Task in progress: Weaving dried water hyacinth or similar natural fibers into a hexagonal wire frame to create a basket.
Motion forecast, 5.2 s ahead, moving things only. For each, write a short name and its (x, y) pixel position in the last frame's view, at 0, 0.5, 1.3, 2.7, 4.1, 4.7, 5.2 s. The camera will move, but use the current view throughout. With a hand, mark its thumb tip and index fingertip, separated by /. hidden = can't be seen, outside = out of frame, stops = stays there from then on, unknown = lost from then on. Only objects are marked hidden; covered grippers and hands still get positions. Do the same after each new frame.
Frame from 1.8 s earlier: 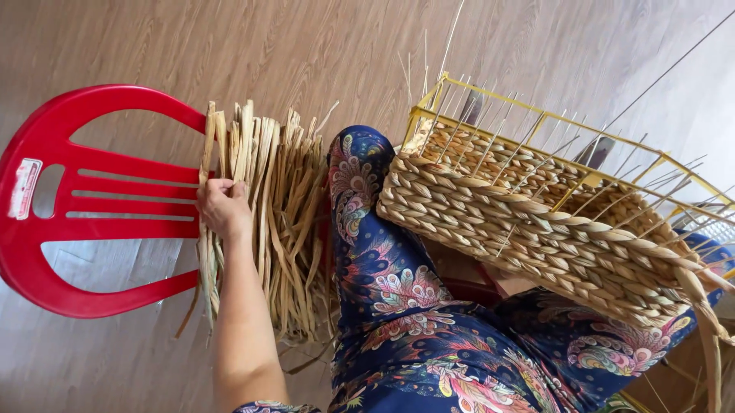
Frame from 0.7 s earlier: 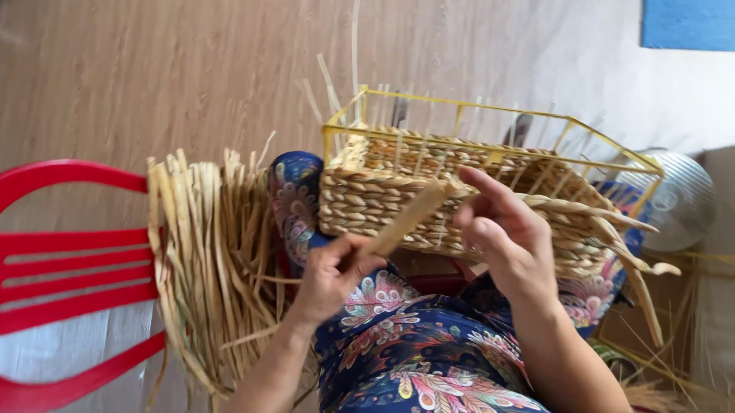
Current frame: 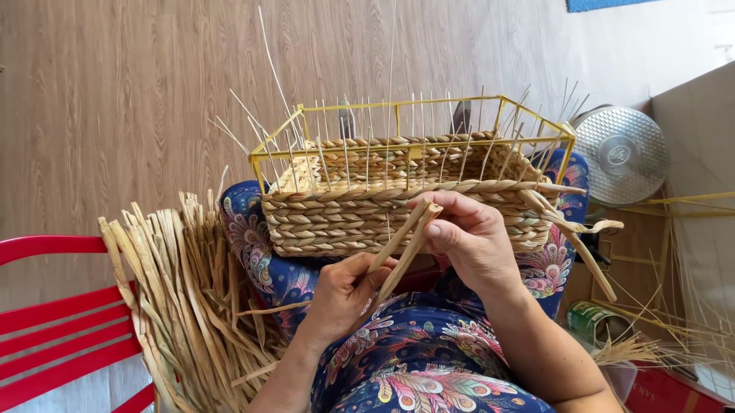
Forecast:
pair of dried water hyacinth strands: (373, 279) (616, 272) (653, 224) (586, 195) (552, 235) (582, 200) (577, 193)
left hand: (390, 270)/(395, 267) (413, 265)/(420, 241) (515, 197)/(515, 189) (531, 187)/(520, 181) (510, 174)/(517, 155) (520, 182)/(534, 173) (540, 180)/(532, 170)
right hand: (433, 227)/(419, 200) outside/(730, 197) (548, 192)/(550, 180) (554, 190)/(566, 184) (590, 164)/(582, 169) (562, 215)/(560, 192) (562, 188)/(562, 175)

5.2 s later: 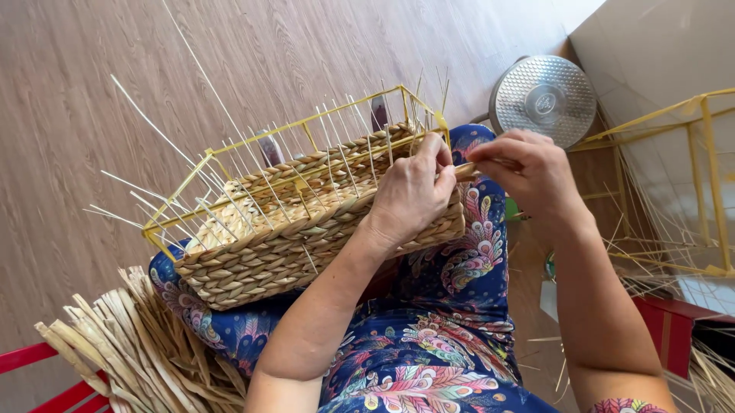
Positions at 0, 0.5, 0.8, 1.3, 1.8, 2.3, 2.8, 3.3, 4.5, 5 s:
woven basket with yellow wire frame: (310, 206) (313, 204) (310, 207) (312, 192) (345, 204) (314, 225) (308, 245) (314, 238) (309, 237) (298, 251)
pair of dried water hyacinth strands: (488, 169) (493, 172) (501, 148) (486, 168) (392, 266) (406, 306) (399, 368) (333, 283) (349, 295) (343, 304)
left hand: (451, 165)/(441, 156) (442, 165)/(443, 159) (468, 170)/(447, 158) (395, 143)/(385, 144) (239, 278)/(239, 264) (246, 305)/(231, 293) (250, 322)/(240, 306) (261, 296)/(255, 289) (259, 294)/(258, 281) (271, 317)/(267, 304)
right hand: (474, 167)/(471, 155) (478, 175)/(477, 164) (448, 163)/(450, 160) (527, 137)/(520, 112) (457, 245)/(467, 193) (439, 274)/(439, 262) (258, 306)/(235, 285) (287, 368)/(270, 341) (373, 338)/(330, 332) (315, 286)/(296, 269)

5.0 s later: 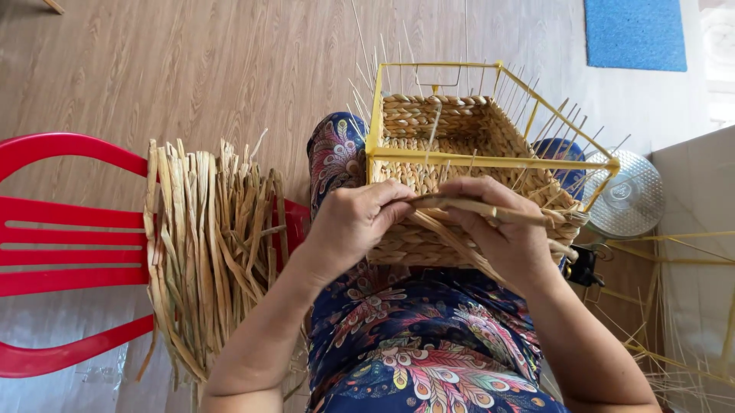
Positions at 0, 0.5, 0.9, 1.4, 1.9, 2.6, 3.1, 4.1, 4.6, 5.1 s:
pair of dried water hyacinth strands: (482, 229) (454, 227) (461, 256) (461, 254) (468, 254) (519, 206) (505, 215) (511, 227) (515, 235) (501, 236)
left hand: (413, 215)/(418, 201) (414, 202)/(415, 194) (420, 202)/(429, 189) (416, 196)/(412, 188) (415, 196)/(416, 195) (422, 206)/(423, 192) (424, 213)/(434, 206) (424, 209)/(419, 198) (433, 207)/(433, 201) (389, 200)/(394, 197)
right hand: (451, 211)/(447, 188) (412, 235)/(412, 222) (454, 213)/(463, 205) (434, 268)/(443, 255) (451, 262)/(453, 237) (466, 250)/(467, 223) (491, 233)/(494, 220) (477, 229)/(477, 221) (461, 238)/(462, 220) (471, 264)/(494, 239)

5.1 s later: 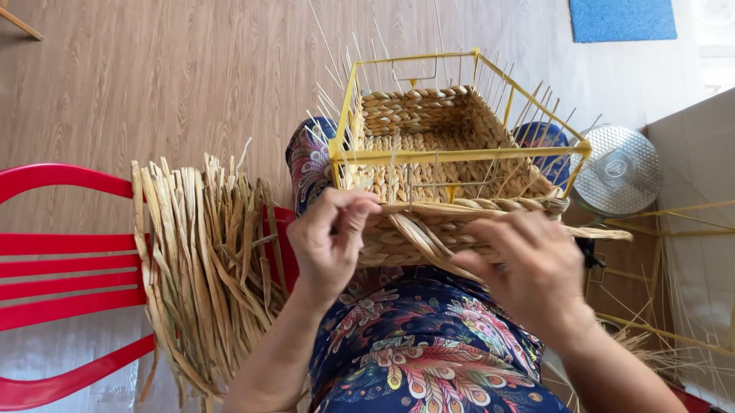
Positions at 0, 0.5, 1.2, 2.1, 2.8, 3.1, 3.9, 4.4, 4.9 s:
woven basket with yellow wire frame: (446, 161) (450, 160) (452, 162) (447, 157) (441, 160) (444, 163) (451, 157) (447, 149) (450, 140)
pair of dried water hyacinth strands: (482, 227) (500, 232) (498, 267) (474, 251) (500, 216) (478, 241) (457, 217) (453, 220) (468, 196)
left hand: (367, 199)/(372, 196) (430, 232)/(440, 207) (421, 210)/(425, 193) (427, 205)/(431, 190) (444, 224)/(445, 202) (436, 240)/(445, 225) (447, 240)/(441, 224) (437, 249)/(436, 234) (452, 225)/(442, 197)
right hand: (454, 258)/(476, 231) (457, 228)/(452, 215) (443, 214)/(451, 167) (460, 207)/(481, 203) (594, 177)/(590, 171) (496, 244)/(495, 235) (475, 64)/(462, 63) (433, 213)/(431, 216) (512, 113)/(517, 105)

